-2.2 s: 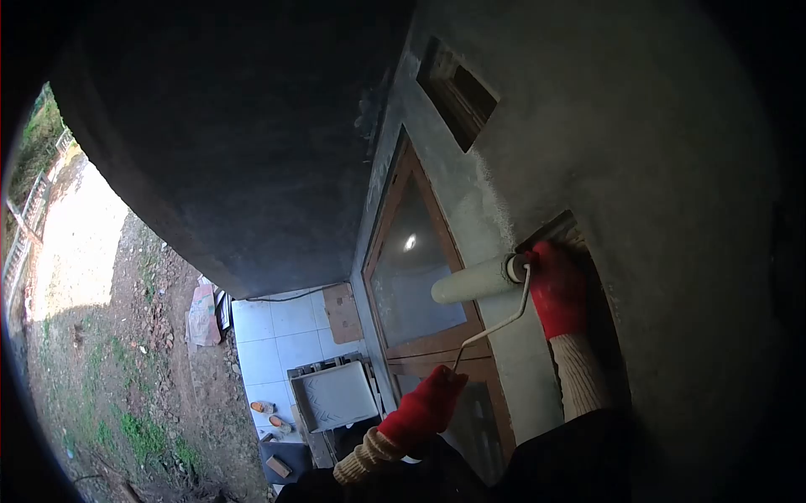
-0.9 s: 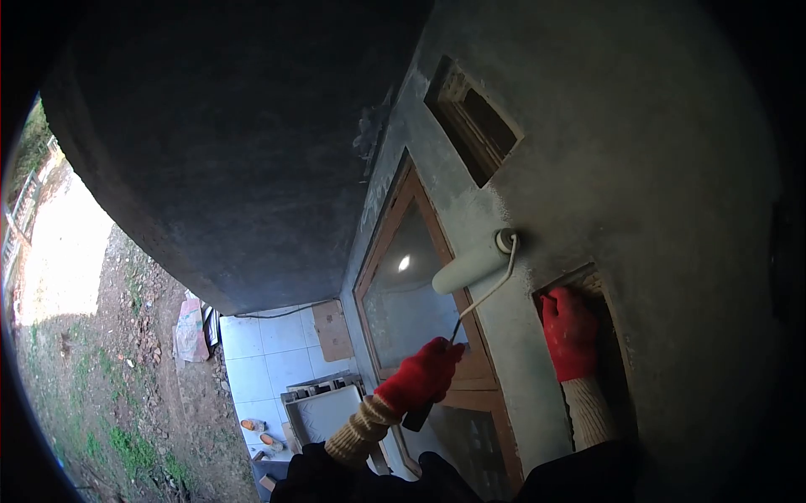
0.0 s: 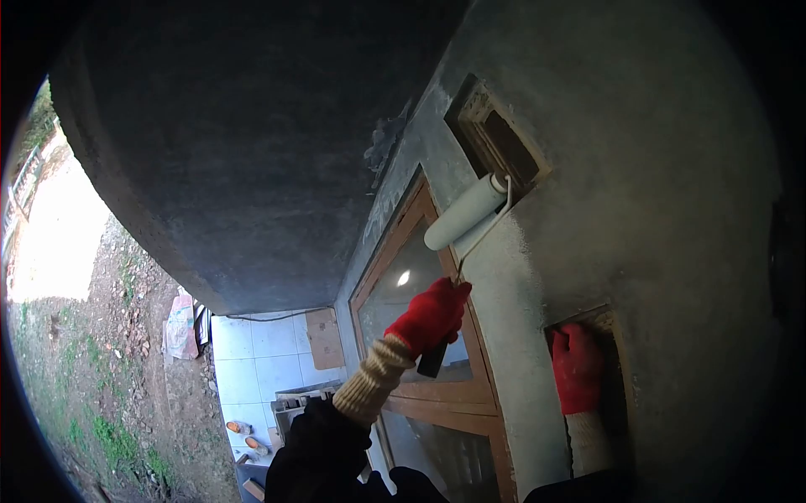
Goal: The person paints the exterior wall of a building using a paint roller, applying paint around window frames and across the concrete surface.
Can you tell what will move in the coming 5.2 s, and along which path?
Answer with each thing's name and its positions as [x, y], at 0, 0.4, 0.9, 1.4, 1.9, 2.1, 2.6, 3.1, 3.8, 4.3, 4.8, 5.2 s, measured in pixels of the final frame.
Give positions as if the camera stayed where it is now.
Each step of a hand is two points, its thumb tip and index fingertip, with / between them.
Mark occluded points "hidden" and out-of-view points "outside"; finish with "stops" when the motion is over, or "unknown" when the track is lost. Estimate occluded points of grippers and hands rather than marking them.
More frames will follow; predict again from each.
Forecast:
paint roller with black handle: [467, 213] [446, 162] [435, 172] [431, 170] [423, 146] [413, 122] [418, 142] [417, 143] [421, 111] [407, 116] [413, 190] [424, 311]
left hand: [469, 282]/[463, 298] [451, 220]/[446, 235] [438, 228]/[437, 243] [437, 228]/[434, 243] [429, 191]/[427, 205] [420, 160]/[419, 174] [425, 187]/[422, 201] [426, 188]/[424, 201] [443, 151]/[441, 162] [429, 140]/[428, 151] [430, 234]/[434, 245] [434, 370]/[435, 380]

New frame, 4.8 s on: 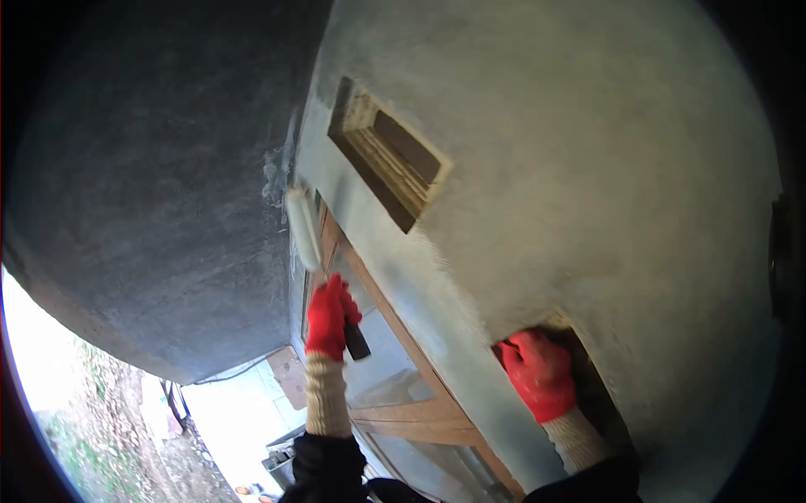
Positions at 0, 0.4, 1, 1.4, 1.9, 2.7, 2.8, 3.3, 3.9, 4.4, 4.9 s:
paint roller with black handle: [304, 230] [349, 365] [405, 432] outside outside hidden hidden hidden hidden hidden hidden
left hand: [335, 274]/[344, 284] [382, 419]/[388, 426] [442, 475]/[434, 473] outside outside unknown
right hand: [508, 345]/[513, 343] [508, 353]/[522, 349] outside/[498, 490] outside outside unknown

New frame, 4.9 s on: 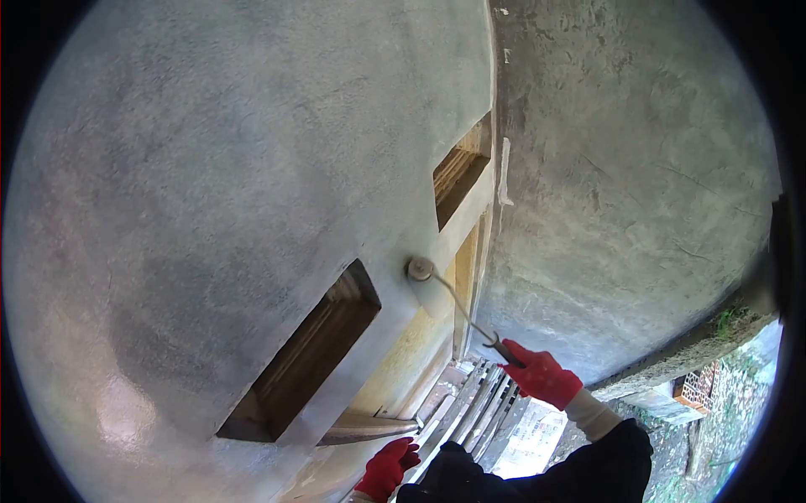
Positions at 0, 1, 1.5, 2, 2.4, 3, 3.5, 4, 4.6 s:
paint roller with black handle: [428, 288] [465, 234] [471, 223] [482, 203] [500, 164] [477, 211] [397, 331] [300, 449] [331, 417]
left hand: [400, 440]/[410, 437] [416, 436]/[425, 434] [428, 418]/[437, 419] [416, 415]/[426, 416] [412, 402]/[422, 402] [420, 412]/[434, 409] [410, 437]/[425, 430] [352, 478]/[379, 466] [387, 472]/[398, 455]
right hand: [507, 365]/[507, 342] [494, 343]/[492, 324] [493, 332]/[491, 316] [505, 292]/[509, 273] [521, 220]/[521, 210] [510, 283]/[510, 267] [458, 426]/[464, 397] outside/[398, 496] [418, 500]/[418, 474]

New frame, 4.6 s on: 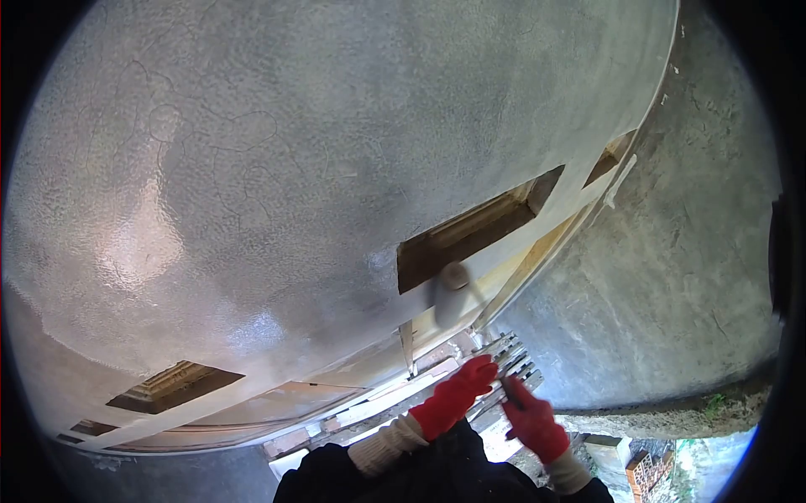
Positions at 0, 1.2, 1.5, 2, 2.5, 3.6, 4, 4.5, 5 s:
paint roller with black handle: [451, 296] [543, 240] [621, 187] [634, 170] [599, 199] [313, 368] [209, 408] [150, 434] [152, 444]
left hand: [485, 367]/[491, 357] [516, 363]/[516, 342] [541, 323]/[536, 313] [527, 310]/[522, 308] [529, 327]/[530, 321] [371, 395]/[393, 383] [259, 434]/[276, 413] [197, 449]/[204, 435] [201, 454]/[207, 437]
right hand: [502, 406]/[507, 380] [549, 355]/[551, 344] [620, 247]/[618, 242] [635, 214]/[632, 213] [612, 272]/[612, 258] [417, 450]/[413, 416] [315, 465]/[298, 436] [229, 475]/[205, 456] [233, 473]/[219, 453]

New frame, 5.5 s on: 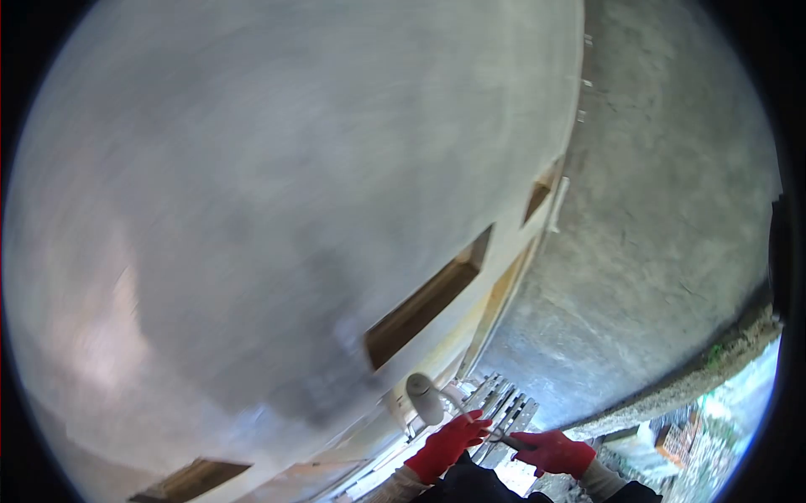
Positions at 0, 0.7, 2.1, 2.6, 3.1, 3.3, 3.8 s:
paint roller with black handle: [426, 399] [568, 199] [492, 290] [397, 384] [298, 458] [265, 481] outside
left hand: [472, 420]/[480, 413] [544, 314]/[541, 309] [521, 342]/[520, 341] [452, 418]/[467, 414] [366, 485]/[381, 476] [330, 500]/[342, 490] outside
right hand: [515, 454]/[511, 434] [576, 240]/[573, 242] [541, 366]/[537, 348] [478, 460]/[475, 432] outside/[395, 494] outside outside

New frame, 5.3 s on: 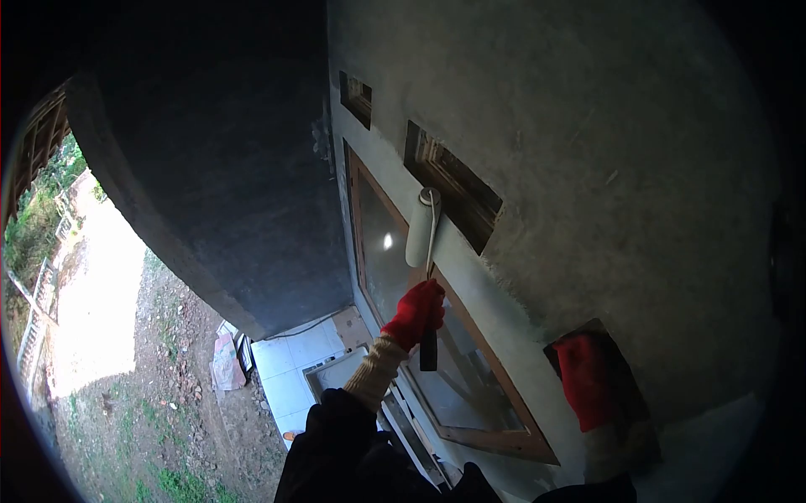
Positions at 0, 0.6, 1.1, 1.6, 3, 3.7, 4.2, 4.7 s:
paint roller with black handle: [423, 229] [415, 221] [417, 217] [510, 376] hidden hidden hidden outside
left hand: [435, 279]/[439, 289] [425, 264]/[428, 276] [429, 267]/[434, 278] [517, 449]/[522, 456] outside outside outside outside
right hand: [562, 347]/[565, 344] [557, 354]/[566, 347] [538, 349]/[551, 346] [499, 493]/[515, 467] unknown

